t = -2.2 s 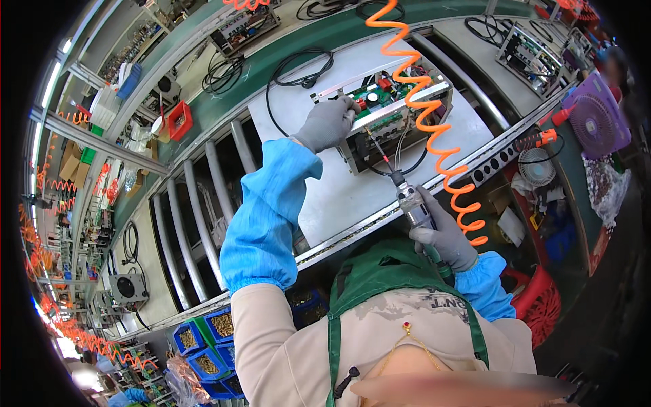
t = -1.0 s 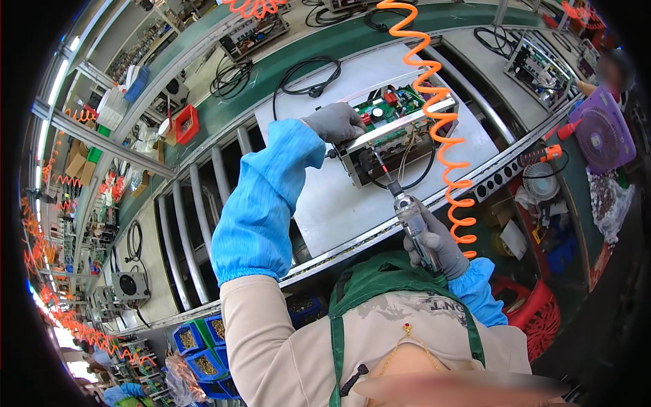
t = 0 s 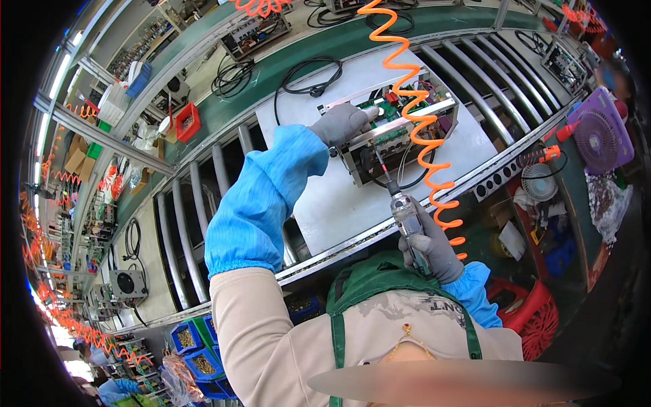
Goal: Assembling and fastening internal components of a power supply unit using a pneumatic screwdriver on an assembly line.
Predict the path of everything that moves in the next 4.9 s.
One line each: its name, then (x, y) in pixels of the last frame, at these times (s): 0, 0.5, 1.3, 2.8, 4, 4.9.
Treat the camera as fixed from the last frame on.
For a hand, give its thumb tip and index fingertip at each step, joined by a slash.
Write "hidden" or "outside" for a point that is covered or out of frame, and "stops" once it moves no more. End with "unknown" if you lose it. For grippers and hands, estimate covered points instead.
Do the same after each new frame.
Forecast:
pneumatic screwdriver: (408, 221) (408, 221) (408, 218) (408, 228) (382, 205) (518, 68)
left hand: (378, 113)/(362, 134) (377, 113)/(362, 133) (379, 105)/(367, 121) (389, 245)/(385, 218) (266, 303)/(263, 299) (423, 122)/(420, 116)
right hand: (412, 243)/(408, 201) (410, 242)/(408, 201) (410, 240)/(408, 201) (431, 243)/(406, 219) (368, 217)/(353, 180) (527, 65)/(517, 36)

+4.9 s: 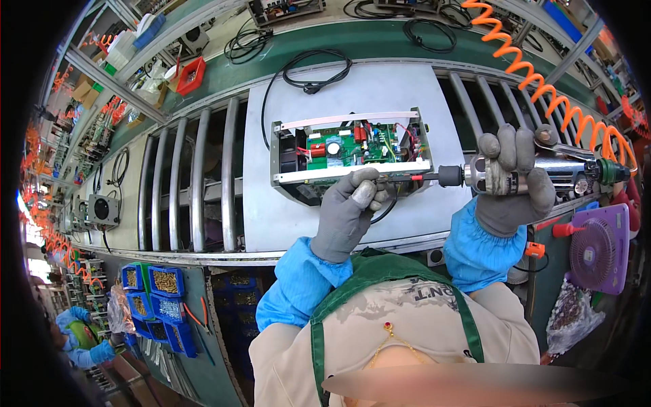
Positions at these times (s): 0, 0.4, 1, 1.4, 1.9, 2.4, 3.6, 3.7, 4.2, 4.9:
pneumatic screwdriver: (519, 176) (519, 149) (482, 94) (456, 114) (490, 146) (446, 175) (514, 128) (515, 128) (521, 128) (538, 122)
left hand: (365, 186)/(372, 173) (324, 212)/(327, 204) (215, 357)/(216, 355) (191, 303)/(188, 303) (196, 291)/(195, 293) (287, 208)/(296, 192) (386, 163)/(390, 160) (384, 163)/(390, 159) (371, 143)/(375, 130) (391, 135)/(391, 127)
right hand: (536, 179)/(545, 128) (545, 150)/(541, 143) (530, 92)/(503, 64) (518, 116)/(474, 76) (538, 147)/(507, 112) (493, 182)/(496, 94) (535, 135)/(535, 94) (535, 134)/(536, 94) (548, 133)/(547, 95) (560, 130)/(563, 91)

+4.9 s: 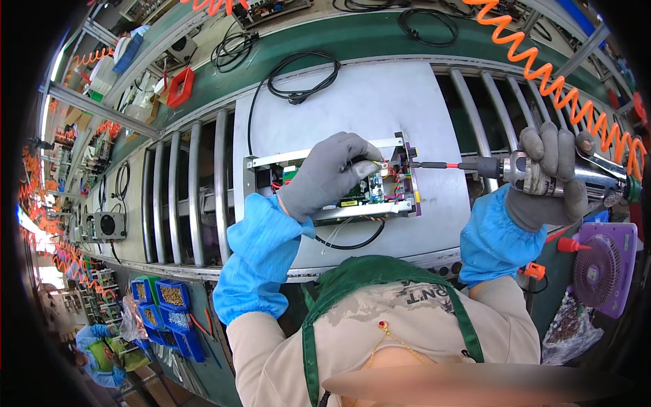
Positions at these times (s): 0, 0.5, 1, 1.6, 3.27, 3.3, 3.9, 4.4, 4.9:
pneumatic screwdriver: (549, 175) (530, 138) (511, 125) (484, 102) (493, 73) (496, 70) (516, 225) (519, 250) (527, 239)
left hand: (372, 167)/(373, 157) (381, 139)/(378, 136) (391, 142)/(386, 139) (397, 150)/(395, 134) (192, 278)/(188, 273) (193, 284)/(189, 280) (178, 263)/(177, 258) (352, 225)/(365, 217) (368, 226)/(375, 213)
right hand: (576, 191)/(590, 137) (543, 149)/(550, 85) (476, 117)/(482, 71) (436, 144)/(425, 70) (509, 57)/(485, 56) (520, 54)/(496, 46) (552, 269)/(558, 210) (563, 264)/(583, 181) (569, 252)/(587, 174)

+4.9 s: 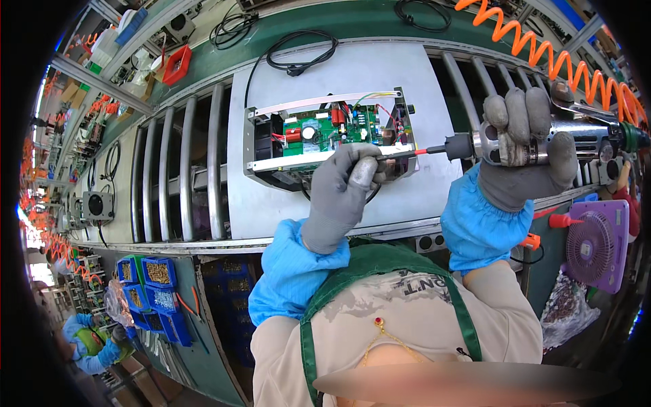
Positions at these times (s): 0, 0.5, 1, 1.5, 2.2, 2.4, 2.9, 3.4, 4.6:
pneumatic screwdriver: (529, 143) (556, 150) (567, 166) (549, 159) (421, 136) (431, 135) (468, 131) (560, 138) (511, 129)
left hand: (373, 160)/(378, 153) (399, 194)/(400, 174) (386, 197)/(386, 190) (388, 185)/(391, 182) (395, 168)/(398, 169) (395, 165)/(390, 151) (399, 123)/(389, 116) (392, 151)/(399, 143) (403, 157)/(415, 107)
right hand: (570, 151)/(566, 79) (599, 169)/(600, 116) (597, 186)/(603, 135) (555, 170)/(556, 119) (427, 171)/(405, 140) (432, 172)/(414, 144) (451, 165)/(435, 128) (568, 161)/(573, 88) (500, 170)/(500, 100)

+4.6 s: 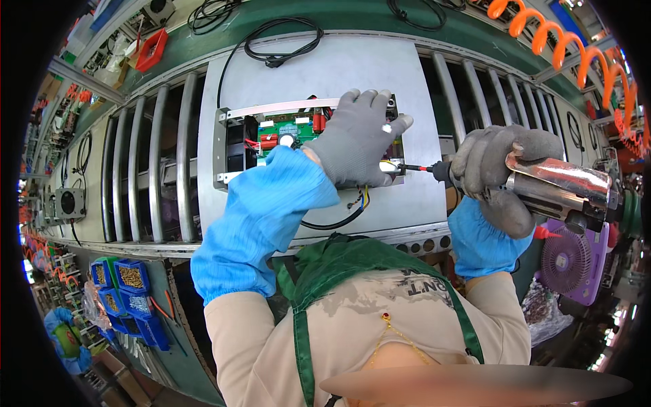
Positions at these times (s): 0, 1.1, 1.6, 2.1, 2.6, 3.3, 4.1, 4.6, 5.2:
pneumatic screwdriver: (524, 185) (500, 146) (506, 139) (509, 139) (498, 132) (412, 81) hidden hidden (507, 211)
open power supply unit: (307, 144) (307, 144) (307, 144) (307, 144) (307, 144) (317, 134) (289, 153) stops
left hand: (386, 170)/(405, 117) (385, 173)/(400, 138) (391, 165)/(396, 144) (393, 159)/(390, 142) (391, 158)/(393, 141) (228, 148)/(229, 137) (126, 248)/(127, 244) (138, 314)/(137, 313) (122, 280)/(123, 278)
right hand: (502, 225)/(519, 151) (440, 181)/(451, 111) (459, 164)/(470, 90) (465, 165)/(471, 94) (479, 143)/(471, 62) (409, 111)/(400, 91) (445, 144)/(438, 116) (441, 86)/(456, 69) (541, 209)/(574, 130)

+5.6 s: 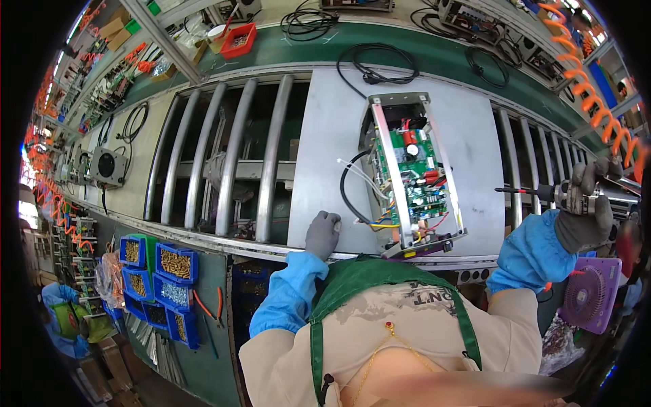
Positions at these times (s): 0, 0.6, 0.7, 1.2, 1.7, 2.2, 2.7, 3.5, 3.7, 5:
pneumatic screwdriver: (582, 196) (566, 121) (561, 115) (546, 111) (540, 109) (537, 104) (534, 101) (506, 91) (496, 79) (461, 48)
open power supply unit: (411, 175) (411, 175) (411, 175) (411, 175) (411, 175) (409, 174) (410, 172) (412, 170) (412, 172) (411, 161)
left hand: (337, 223)/(336, 218) (390, 122)/(399, 116) (398, 121)/(409, 118) (417, 124)/(422, 123) (371, 95)/(370, 83) (373, 117)/(374, 104) (430, 126)/(413, 106) (431, 130)/(414, 107) (431, 130)/(414, 110) (322, 225)/(319, 219)
right hand: (600, 205)/(610, 156) (596, 137)/(595, 81) (588, 127)/(587, 75) (571, 117)/(570, 74) (568, 117)/(562, 81) (562, 109)/(558, 81) (554, 105)/(551, 70) (478, 93)/(484, 58) (469, 75)/(473, 43) (457, 31)/(448, 27)

